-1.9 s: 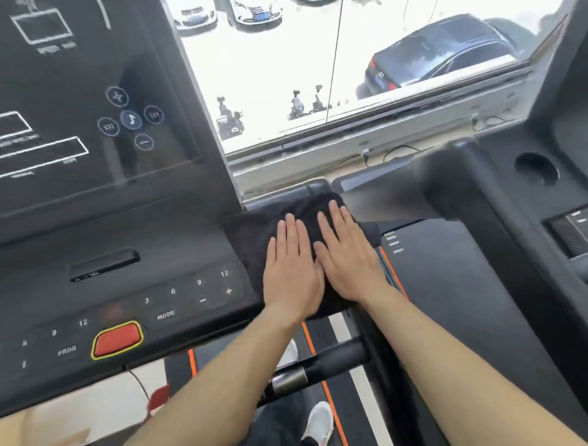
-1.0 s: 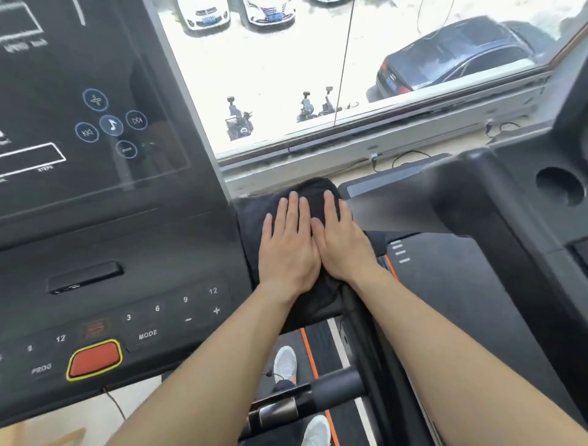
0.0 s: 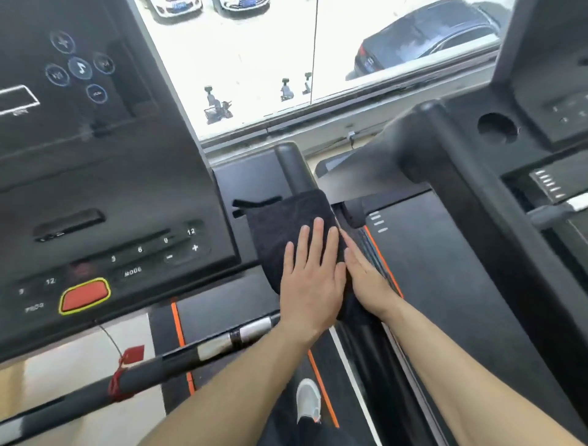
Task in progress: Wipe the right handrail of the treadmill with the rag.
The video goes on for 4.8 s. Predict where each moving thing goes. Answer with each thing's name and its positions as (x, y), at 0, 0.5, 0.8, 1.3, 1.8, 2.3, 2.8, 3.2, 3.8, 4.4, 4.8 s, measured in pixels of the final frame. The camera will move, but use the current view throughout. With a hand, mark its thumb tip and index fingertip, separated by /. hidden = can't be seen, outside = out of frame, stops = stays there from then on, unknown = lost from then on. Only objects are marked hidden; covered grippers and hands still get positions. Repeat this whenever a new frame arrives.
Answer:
black rag: (299, 246) (329, 248) (335, 271) (338, 269) (347, 309) (376, 349) (409, 429) (386, 385) (393, 394) outside outside
left hand: (337, 262)/(329, 231) (314, 248)/(315, 257) (325, 277)/(319, 283) (325, 274)/(326, 272) (357, 342)/(343, 315) (362, 329)/(349, 311) (391, 386)/(376, 378) (380, 355)/(352, 327) (372, 344)/(353, 330) outside outside
right hand: (345, 252)/(337, 235) (337, 249)/(334, 229) (346, 232)/(323, 253) (340, 236)/(331, 256) (368, 316)/(361, 289) (373, 318)/(362, 331) (398, 390)/(381, 393) (381, 355)/(364, 347) (388, 359)/(377, 377) outside outside

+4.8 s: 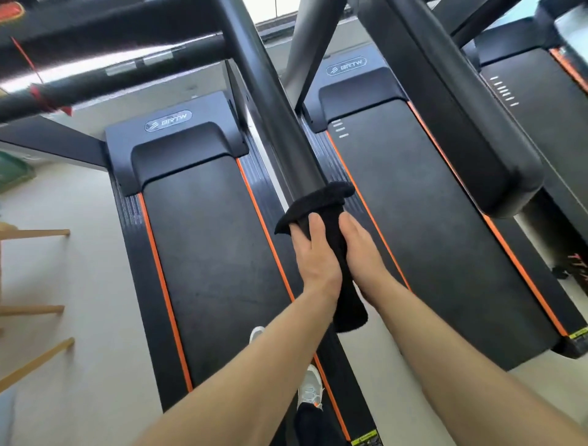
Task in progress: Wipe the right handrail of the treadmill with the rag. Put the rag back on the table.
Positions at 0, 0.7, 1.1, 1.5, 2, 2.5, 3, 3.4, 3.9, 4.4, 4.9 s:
black rag: (333, 248) (334, 244) (328, 236) (332, 238) (329, 246) (332, 240) (312, 329) outside outside outside outside
left hand: (317, 212)/(303, 207) (306, 212)/(301, 200) (304, 202)/(297, 182) (313, 248)/(310, 230) (307, 249)/(330, 241) (304, 207)/(302, 197) (299, 325)/(282, 309) outside outside unknown
right hand: (339, 217)/(321, 215) (336, 206)/(323, 189) (331, 262)/(354, 232) (342, 213)/(325, 200) (340, 237)/(342, 206) (343, 202)/(325, 209) (329, 335)/(332, 323) outside/(159, 374) outside outside outside

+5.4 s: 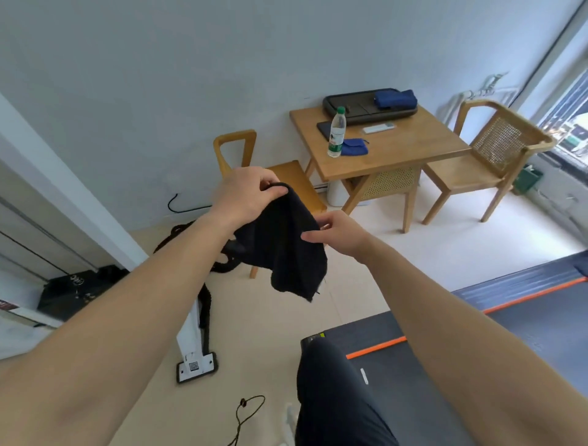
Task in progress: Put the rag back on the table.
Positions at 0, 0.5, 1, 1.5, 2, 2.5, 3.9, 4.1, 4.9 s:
black rag: (283, 241) (292, 185) (356, 141) (390, 135) (414, 124) (425, 101) (404, 137) (400, 140) (384, 138)
left hand: (285, 185)/(282, 190) (296, 152)/(281, 156) (337, 125)/(337, 130) (380, 106)/(380, 109) (427, 105)/(425, 106) (413, 89)/(407, 91) (399, 147)/(398, 144) (387, 137)/(385, 138) (377, 140)/(375, 140)
right hand: (301, 234)/(299, 236) (332, 167)/(331, 173) (396, 129)/(395, 132) (427, 140)/(428, 148) (424, 111)/(419, 117) (424, 93)/(424, 94) (419, 142)/(417, 141) (410, 137)/(406, 138) (392, 142)/(387, 137)

